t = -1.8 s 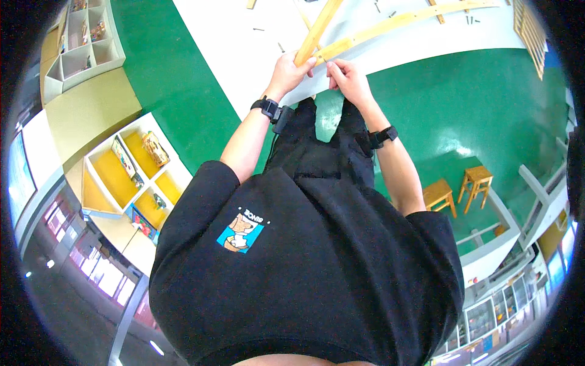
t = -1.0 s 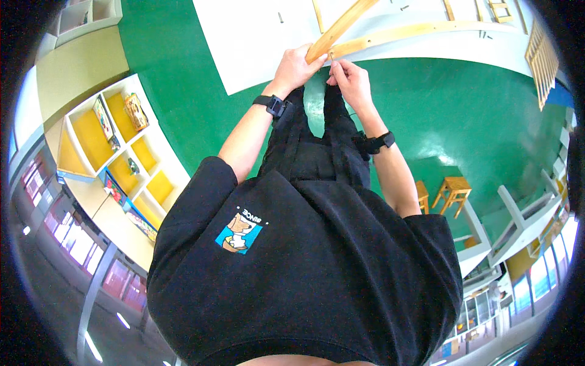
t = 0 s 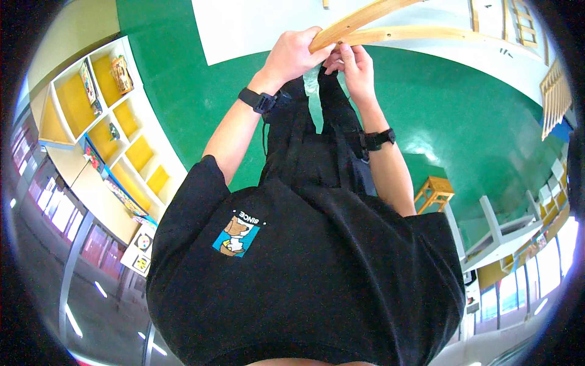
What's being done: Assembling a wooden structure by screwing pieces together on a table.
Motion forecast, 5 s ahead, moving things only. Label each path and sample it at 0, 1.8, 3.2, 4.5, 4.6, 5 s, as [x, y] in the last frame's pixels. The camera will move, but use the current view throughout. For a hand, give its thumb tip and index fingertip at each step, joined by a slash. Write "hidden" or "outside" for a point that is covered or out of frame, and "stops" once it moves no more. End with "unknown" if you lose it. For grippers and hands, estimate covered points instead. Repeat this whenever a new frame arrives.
long wooden rail: [361, 18] [399, 48] [356, 36] [410, 52] [417, 52] [430, 51]
long wooden rail with holes: [439, 34] [391, 30] hidden [388, 28] [398, 28] [410, 26]
pale wooden crossbar: [326, 4] [334, 13] [330, 11] outside outside outside
left hand: [332, 45]/[326, 37] outside/[329, 9] outside/[324, 10] [344, 1]/[329, 15] stops
right hand: [342, 41]/[333, 41] [363, 34]/[354, 32] [366, 28]/[359, 29] [359, 30]/[353, 32] stops

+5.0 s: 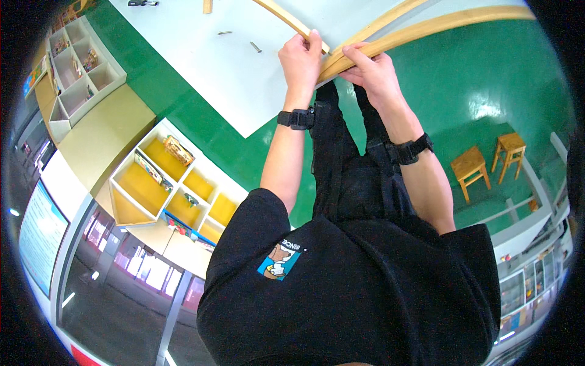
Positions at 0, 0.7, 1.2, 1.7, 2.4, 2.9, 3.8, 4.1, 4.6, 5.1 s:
long wooden rail: [425, 27] [424, 19] [431, 10] [454, 5] outside outside hidden hidden hidden hidden
long wooden rail with holes: [388, 16] [392, 9] outside outside outside outside stops
pale wooden crossbar: [282, 14] outside outside outside [171, 2] stops
left hand: [317, 27]/[316, 44] [318, 26]/[315, 40] [308, 25]/[306, 39] [316, 32]/[314, 44] [334, 68]/[312, 45] [344, 59]/[331, 32] [337, 34]/[336, 28] [334, 26]/[331, 24] [332, 32]/[325, 24] [341, 44]/[334, 33]
right hand: [347, 44]/[347, 47] [339, 37]/[340, 41] [334, 34]/[335, 38] [340, 40]/[338, 45] [338, 38]/[338, 40] [338, 33]/[349, 38] [304, 15]/[331, 15] [288, 22]/[321, 17] outside outside

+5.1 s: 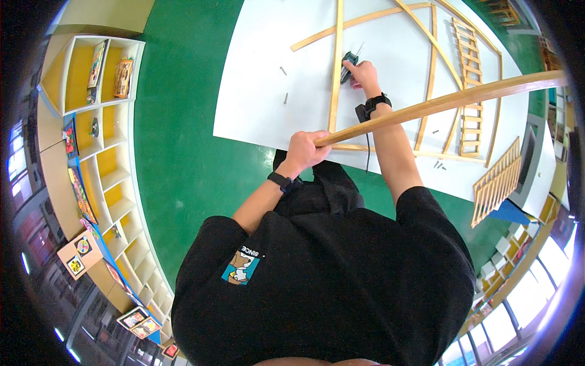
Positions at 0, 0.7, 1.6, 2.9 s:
long wooden rail: [439, 104] [423, 96] [397, 140] [413, 166]
black and green folding hex key set: [348, 67] [361, 68] [360, 170] [374, 167]
left hand: [329, 142]/[331, 134] [325, 140]/[326, 131] [320, 135]/[333, 123] [325, 120]/[325, 97]
right hand: [345, 59]/[354, 75] [350, 58]/[364, 67] [363, 151]/[359, 150] [370, 150]/[381, 151]

